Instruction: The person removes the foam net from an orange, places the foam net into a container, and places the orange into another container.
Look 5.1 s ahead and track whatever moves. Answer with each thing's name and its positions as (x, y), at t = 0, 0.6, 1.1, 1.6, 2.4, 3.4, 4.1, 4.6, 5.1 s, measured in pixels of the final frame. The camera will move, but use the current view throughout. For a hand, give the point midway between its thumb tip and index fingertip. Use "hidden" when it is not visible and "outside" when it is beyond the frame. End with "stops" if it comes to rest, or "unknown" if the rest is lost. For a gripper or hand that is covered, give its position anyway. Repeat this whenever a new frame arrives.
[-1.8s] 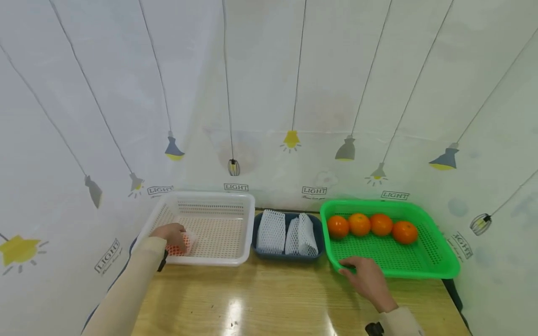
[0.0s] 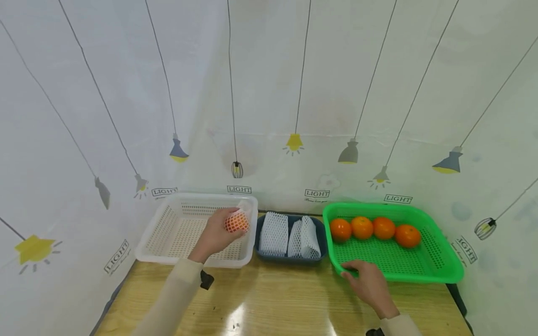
orange: (236, 223) (266, 235) (281, 258) (288, 279) (289, 284) (288, 290) stops
white foam net: (238, 219) (267, 232) (282, 255) (290, 276) (289, 283) (288, 285) stops
left hand: (244, 218) (269, 229) (283, 249) (291, 271) (291, 274) (288, 277) (286, 271) (289, 281) (289, 280)
right hand: (338, 265) (337, 260) (316, 259) (298, 267) (291, 275) (292, 275) (292, 275) (291, 279) (293, 279)

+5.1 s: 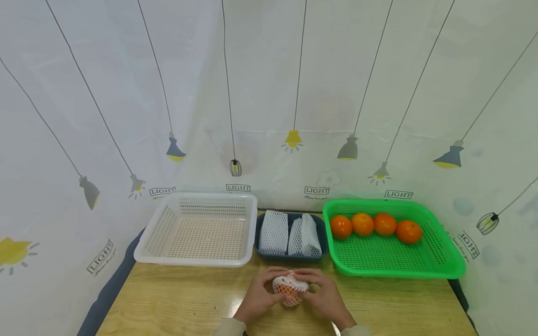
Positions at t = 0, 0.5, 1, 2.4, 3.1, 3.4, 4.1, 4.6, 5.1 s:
white foam net: (290, 287) (291, 289) (293, 286) (294, 287) (289, 264) (285, 247) (287, 225) (286, 231) (286, 232)
left hand: (289, 279) (290, 278) (290, 277) (289, 276) (285, 256) (280, 244) (281, 215) (279, 216) (284, 209)

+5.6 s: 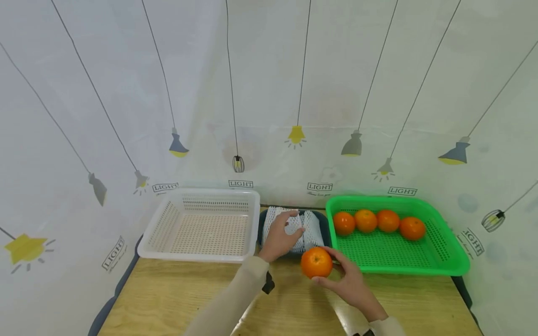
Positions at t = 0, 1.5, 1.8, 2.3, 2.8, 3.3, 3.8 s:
orange: (316, 263) (392, 227) (395, 231) (394, 239) stops
left hand: (301, 217) (348, 260) stops
right hand: (315, 256) (388, 222) (391, 225) (393, 233) (390, 236) (392, 232) unknown

